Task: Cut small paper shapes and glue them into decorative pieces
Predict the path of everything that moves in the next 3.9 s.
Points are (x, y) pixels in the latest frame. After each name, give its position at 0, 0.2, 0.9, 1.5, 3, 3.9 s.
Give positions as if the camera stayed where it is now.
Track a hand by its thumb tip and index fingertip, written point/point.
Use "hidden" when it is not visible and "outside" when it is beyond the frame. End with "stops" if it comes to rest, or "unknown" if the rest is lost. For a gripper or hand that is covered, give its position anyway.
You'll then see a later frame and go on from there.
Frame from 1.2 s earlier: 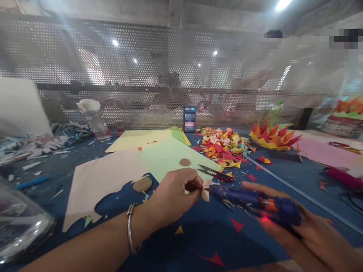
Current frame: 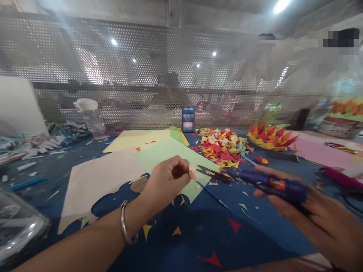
blue hot glue gun: (273, 185) (266, 179) (245, 192) hidden hidden hidden
small peach paper flower: (193, 174) (188, 166) (188, 167) (189, 168) (199, 182) (197, 175)
left hand: (191, 175)/(189, 176) (189, 168)/(183, 170) (188, 167)/(185, 168) (188, 169)/(185, 167) (189, 184)/(195, 183) (187, 177)/(193, 178)
right hand: (272, 198)/(258, 171) (263, 183)/(250, 163) (233, 190)/(220, 186) (202, 186)/(200, 189) (206, 179)/(199, 180) (202, 176)/(200, 174)

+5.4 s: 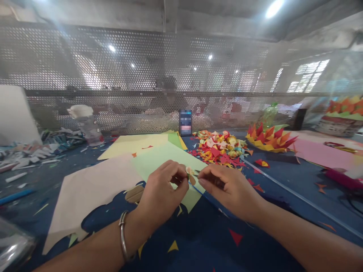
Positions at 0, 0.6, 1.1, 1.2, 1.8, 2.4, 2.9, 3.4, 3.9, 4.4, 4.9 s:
small peach paper flower: (191, 177) (195, 178) (227, 138) (228, 142) (231, 174) (228, 187) (190, 177) (187, 183) (185, 171) (227, 145) hidden
narrow green paper strip: (171, 196) (171, 196) (171, 196) (171, 196) (171, 196) (171, 196) (171, 196) (171, 196) (171, 196) (171, 196) (175, 185)
left hand: (182, 180)/(187, 182) (190, 181)/(190, 181) (180, 191)/(186, 190) (178, 192)/(183, 193) (163, 166)/(161, 172) (195, 176)/(196, 169) (192, 169)/(187, 174) (194, 168)/(190, 177) (183, 160)/(187, 160) (169, 185)/(170, 183) (179, 187)/(177, 188)
right hand: (201, 182)/(199, 183) (205, 178)/(206, 182) (228, 136)/(230, 141) (228, 140)/(230, 144) (250, 175)/(253, 179) (229, 164)/(232, 169) (220, 160)/(224, 166) (189, 179)/(190, 176) (186, 167)/(190, 169) (228, 136)/(225, 137) (220, 152)/(223, 156)

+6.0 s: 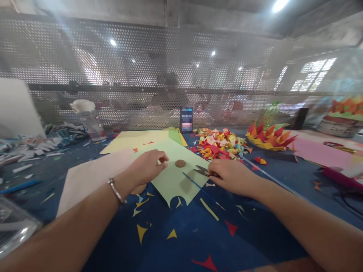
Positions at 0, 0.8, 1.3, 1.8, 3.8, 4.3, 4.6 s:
light green paper sheet: (174, 166) (174, 166) (174, 166) (176, 164) hidden (155, 118) (148, 119)
small cardboard disc: (180, 163) (178, 164) (180, 175) (180, 175) (183, 182) stops
larger cardboard disc: (138, 189) (138, 189) (138, 189) (138, 189) (138, 189) (138, 189) (122, 191)
thin blue stick: (203, 190) (193, 181) (198, 181) (203, 176) hidden hidden hidden
left hand: (167, 164)/(168, 163) (183, 173)/(182, 167) (160, 172)/(160, 172) (166, 195)/(168, 173) unknown
right hand: (212, 176)/(213, 178) (201, 186)/(210, 188) (212, 189)/(215, 191) (209, 183)/(214, 187) (190, 184)/(190, 184) (148, 196)/(153, 188) (132, 198)/(133, 186)

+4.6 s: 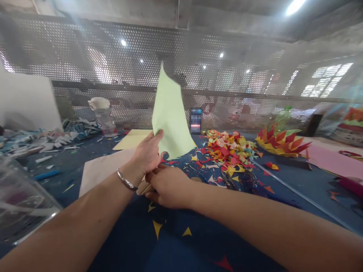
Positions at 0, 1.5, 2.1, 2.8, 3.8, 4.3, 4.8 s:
light green paper sheet: (170, 119) (194, 139) (195, 141) (179, 130) (188, 146) (185, 151) (186, 147)
larger cardboard disc: (145, 187) (197, 175) (197, 177) (197, 153) (220, 159) (195, 161) (196, 156)
dark-handled thread snips: hidden hidden hidden (220, 181) (220, 181) (240, 200) (239, 178)
left hand: (167, 131)/(168, 128) (199, 161)/(201, 153) (200, 173)/(203, 158) (196, 150)/(192, 141) (220, 164)/(215, 160) (199, 155)/(191, 154) (198, 150)/(191, 149)
right hand: (148, 194)/(148, 183) (207, 180)/(195, 169) (206, 182)/(197, 172) (205, 168)/(204, 168) (224, 155)/(222, 161) (222, 179)/(227, 184) (230, 179)/(233, 183)

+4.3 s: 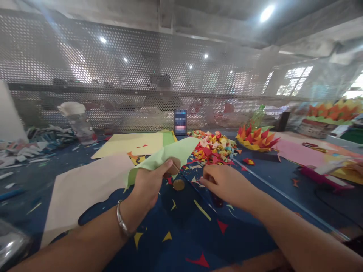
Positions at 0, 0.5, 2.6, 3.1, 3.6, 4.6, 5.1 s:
light green paper sheet: (166, 156) (165, 150) hidden (171, 155) (173, 150) (173, 150) (176, 152)
larger cardboard disc: (173, 165) (173, 161) hidden (181, 166) (180, 165) (178, 167) (184, 172)
dark-handled thread snips: (216, 198) (215, 178) (194, 168) (196, 169) (196, 171) (198, 169) (198, 167)
right hand: (201, 180)/(206, 184) (207, 179)/(210, 183) (196, 167)/(199, 182) (196, 167)/(200, 184) (196, 169)/(202, 186) (200, 170)/(210, 184) (193, 172)/(197, 181)

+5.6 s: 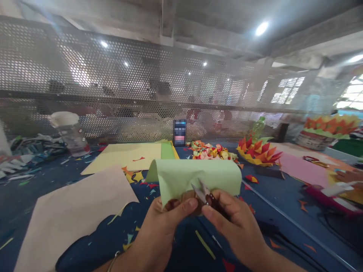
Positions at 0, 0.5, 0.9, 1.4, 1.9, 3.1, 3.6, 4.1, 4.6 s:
light green paper sheet: (193, 175) (193, 173) (195, 179) (194, 177) (191, 177) (189, 182) (197, 194) stops
larger cardboard disc: (190, 202) (181, 195) (189, 202) (187, 203) (185, 205) (183, 201) (183, 199) (183, 199) (185, 201)
dark-handled thread snips: (209, 199) (203, 198) (205, 201) (204, 201) (204, 201) (204, 197) (202, 194) (203, 195) (204, 197)
left hand: (199, 199)/(200, 193) (188, 190)/(190, 191) (197, 199)/(188, 213) (196, 202)/(194, 202) (195, 203)/(190, 203) (192, 201)/(190, 207) (192, 200)/(191, 206) (193, 200)/(189, 212) (196, 205)/(189, 215)
right hand: (203, 204)/(207, 213) (207, 203)/(209, 220) (208, 205)/(206, 222) (208, 206)/(209, 223) (208, 205)/(210, 222) (208, 202)/(212, 217) (204, 199)/(210, 213) (206, 200)/(213, 212) (207, 203)/(213, 213)

